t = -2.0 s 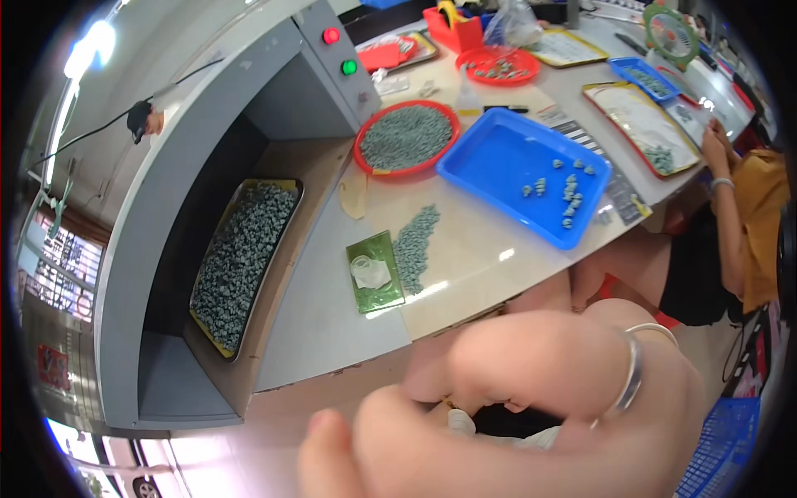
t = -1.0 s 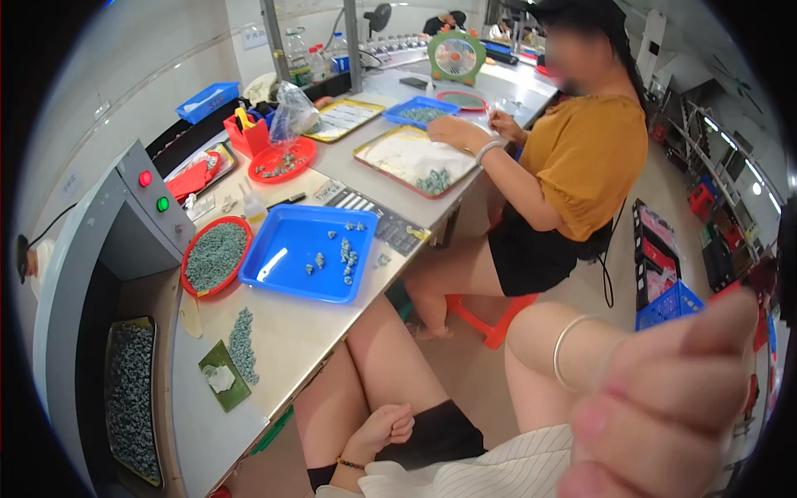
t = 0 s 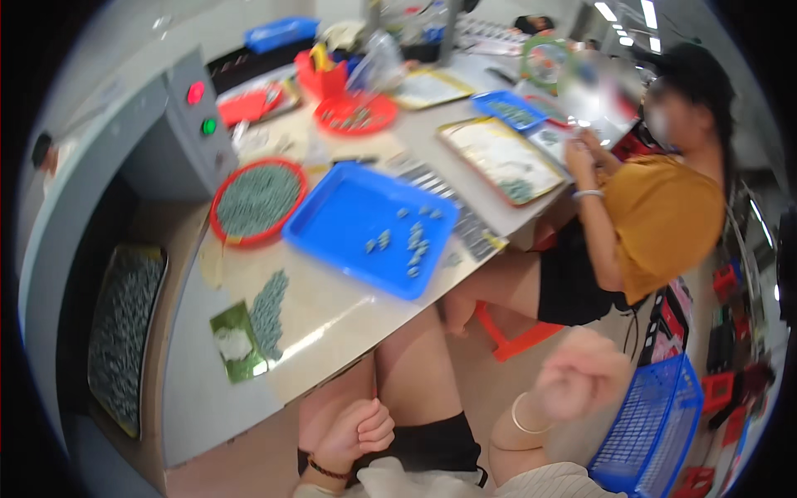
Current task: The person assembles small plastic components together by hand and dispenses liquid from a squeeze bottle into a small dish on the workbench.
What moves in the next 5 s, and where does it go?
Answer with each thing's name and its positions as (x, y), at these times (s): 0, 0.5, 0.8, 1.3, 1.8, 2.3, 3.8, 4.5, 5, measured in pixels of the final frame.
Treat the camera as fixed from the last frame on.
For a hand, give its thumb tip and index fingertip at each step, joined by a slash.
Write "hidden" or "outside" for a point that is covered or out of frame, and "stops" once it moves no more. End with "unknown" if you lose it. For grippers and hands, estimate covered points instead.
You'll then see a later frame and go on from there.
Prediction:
handful of grey-green plastic parts: hidden hidden hidden hidden (303, 418) hidden hidden (275, 422) (302, 413)
left hand: (373, 396)/(356, 430) (334, 403)/(321, 436) (327, 398)/(317, 433) (318, 397)/(308, 434) (291, 379)/(309, 409) (310, 394)/(321, 402) (331, 402)/(344, 416) (288, 402)/(307, 416) (320, 407)/(333, 408)
right hand: (582, 358)/(577, 365) (326, 300)/(311, 293) (311, 284)/(292, 269) (302, 286)/(293, 279) (291, 332)/(285, 322) (328, 389)/(326, 381) outside (320, 453)/(323, 447) (341, 399)/(336, 387)

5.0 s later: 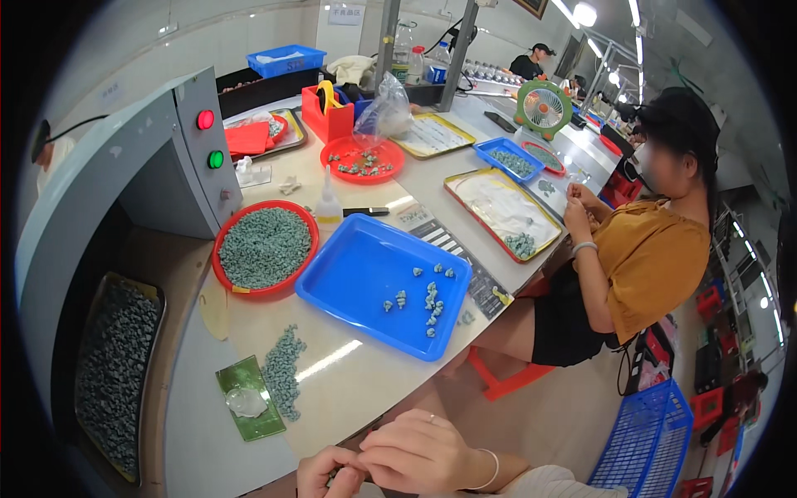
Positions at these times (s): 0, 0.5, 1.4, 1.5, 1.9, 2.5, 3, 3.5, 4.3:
handful of grey-green plastic parts: (333, 476) (327, 475) (317, 474) (316, 474) (286, 493) outside (291, 495) (316, 470) (309, 469)
tiny grey-green plastic piece: hidden hidden hidden hidden hidden hidden (291, 386) (361, 407) (367, 418)
grey-green plastic body part: hidden hidden hidden hidden hidden hidden outside (336, 468) hidden
left hand: (351, 469)/(363, 469) (341, 452)/(348, 454) (339, 460)/(337, 456) (331, 462)/(326, 457) (296, 476)/(304, 483) (272, 474)/(288, 481) outside/(322, 493) (337, 471)/(331, 461) (325, 463)/(321, 458)
right hand: (377, 462)/(374, 454) (361, 453)/(355, 441) (349, 450)/(341, 446) (336, 451)/(328, 447) (308, 437)/(298, 435) (256, 386)/(249, 385) (293, 385)/(292, 391) (368, 403)/(359, 406) (377, 416)/(368, 417)

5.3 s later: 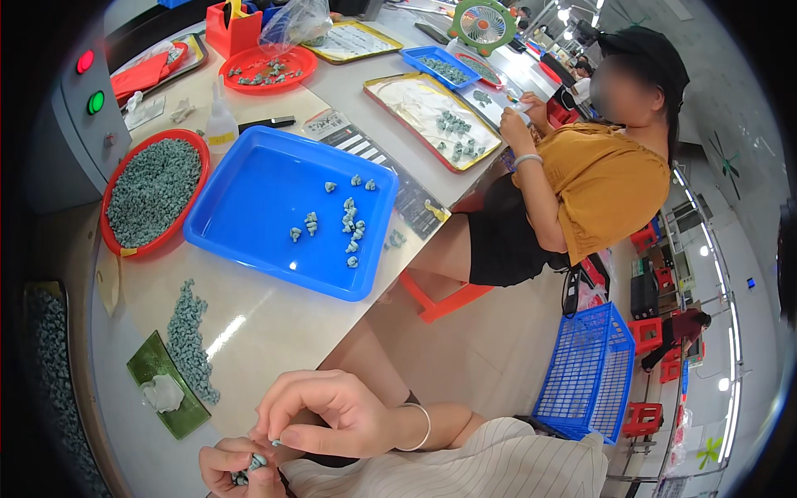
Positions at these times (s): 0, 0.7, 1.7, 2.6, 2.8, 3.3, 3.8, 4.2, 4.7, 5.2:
handful of grey-green plastic parts: (239, 477) (240, 482) (234, 467) (251, 472) (247, 478) (250, 478) (253, 476) (265, 487) (254, 468) (281, 461)
tiny grey-green plastic piece: (275, 442) (272, 445) (257, 422) (283, 428) (277, 440) (270, 440) (284, 441) (299, 452) hidden hidden
grey-green plastic body part: (258, 461) (259, 465) (250, 451) (280, 440) (277, 445) (277, 447) (285, 448) (300, 459) (293, 460) hidden
left hand: (257, 463)/(238, 459) (259, 475)/(238, 466) (255, 454)/(230, 448) (292, 455)/(265, 450) (289, 456)/(261, 453) (289, 455)/(260, 454) (296, 458)/(267, 451) (308, 467)/(281, 463) (300, 471)/(279, 457) (308, 453)/(308, 449)
right hand: (291, 437)/(282, 437) (283, 439)/(275, 443) (272, 413)/(263, 416) (281, 424)/(282, 417) (278, 436)/(275, 427) (270, 433)/(268, 433) (289, 447)/(295, 437) (310, 459)/(315, 458) (391, 383)/(398, 306) (306, 468)/(279, 457)

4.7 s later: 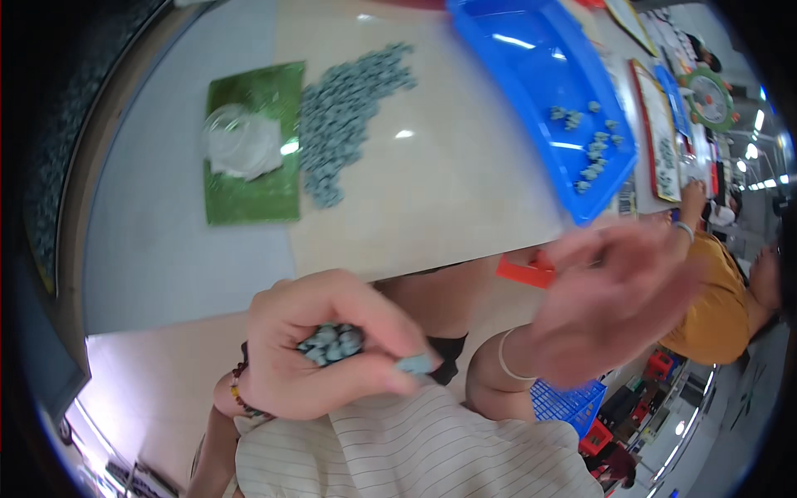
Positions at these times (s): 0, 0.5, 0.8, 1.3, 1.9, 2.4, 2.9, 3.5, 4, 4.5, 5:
handful of grey-green plastic parts: (331, 344) (362, 345) hidden hidden hidden (306, 376) (261, 364) (338, 360) (274, 370) (256, 382) (220, 363)
grey-green plastic body part: (415, 365) hidden hidden hidden (630, 221) hidden hidden hidden hidden hidden hidden
tiny grey-green plastic piece: hidden hidden hidden hidden hidden (340, 208) (369, 263) (413, 341) (333, 229) (263, 117) (338, 323)
left hand: (409, 384)/(396, 350) (419, 358)/(406, 347) (227, 293)/(309, 342) (106, 321)/(152, 382) (148, 305)/(193, 388) (302, 311)/(307, 358) (313, 358)/(322, 352) (387, 355)/(397, 356) (332, 363)/(358, 344) (296, 424)/(293, 393) (264, 373)/(263, 366)
right hand: (632, 348)/(683, 287) (408, 378)/(403, 354) (609, 366)/(601, 322) (371, 351)/(373, 345) (598, 234)/(608, 216) (381, 217)/(370, 202) (387, 266)/(396, 251) (407, 340)/(411, 330) (391, 227)/(387, 209) (297, 107)/(270, 99) (330, 310)/(334, 288)

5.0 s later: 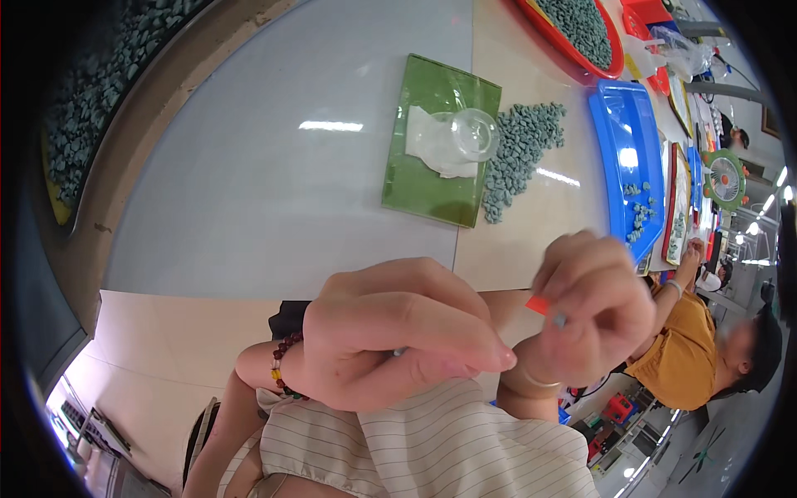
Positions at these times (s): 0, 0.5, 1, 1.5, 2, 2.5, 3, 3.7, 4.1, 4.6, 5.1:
handful of grey-green plastic parts: (401, 354) (459, 360) (470, 344) (468, 354) (475, 339) (458, 344) (442, 348) (437, 353) (433, 356) (397, 358) (403, 331)
tiny grey-green plastic piece: (559, 320) (536, 348) (542, 346) (538, 346) (660, 239) hidden hidden hidden hidden hidden hidden
grey-green plastic body part: hidden (529, 352) (535, 351) (532, 355) (658, 243) hidden hidden hidden hidden hidden hidden
tiny grey-green plastic piece: hidden hidden hidden hidden hidden (497, 202) (521, 337) (519, 342) (521, 333) (478, 124) (573, 328)
grey-green plastic body part: hidden hidden hidden hidden hidden hidden hidden hidden hidden (454, 366) (483, 350)
left hand: (469, 361)/(488, 355) (519, 361)/(517, 348) (519, 361)/(519, 339) (519, 366)/(523, 349) (487, 260)/(499, 332) (318, 196)/(362, 302) (488, 337)/(495, 337) (503, 345)/(503, 336) (483, 342)/(497, 334) (462, 397)/(475, 358) (485, 362)/(497, 337)
right hand: (547, 310)/(565, 296) (533, 353)/(547, 337) (527, 350)/(552, 341) (517, 356)/(549, 346) (642, 251)/(659, 237) (526, 214)/(527, 207) (514, 320)/(534, 316) (509, 337)/(533, 327) (520, 315)/(544, 318) (503, 130)/(502, 118) (565, 320)/(565, 305)

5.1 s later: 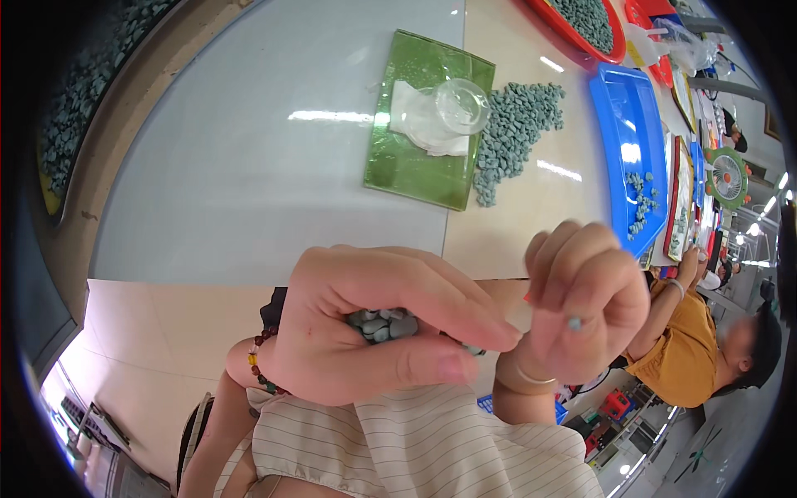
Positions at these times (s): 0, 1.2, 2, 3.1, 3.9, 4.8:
handful of grey-green plastic parts: (382, 325) (457, 334) (439, 342) (453, 337) hidden hidden
tiny grey-green plastic piece: (574, 324) (563, 349) (523, 330) hidden hidden hidden
grey-green plastic body part: (472, 349) (510, 336) (516, 338) hidden hidden hidden
tiny grey-green plastic piece: hidden hidden hidden hidden (491, 201) (518, 328)
left hand: (474, 362)/(489, 333) (521, 354)/(517, 322) (505, 347)/(508, 327) (464, 287)/(497, 286) (368, 329)/(399, 362) (492, 323)/(505, 315)
right hand: (566, 315)/(566, 298) (550, 334)/(561, 327) (522, 334)/(543, 330) (584, 210)/(596, 199) (516, 209)/(522, 201) (511, 330)/(536, 317)

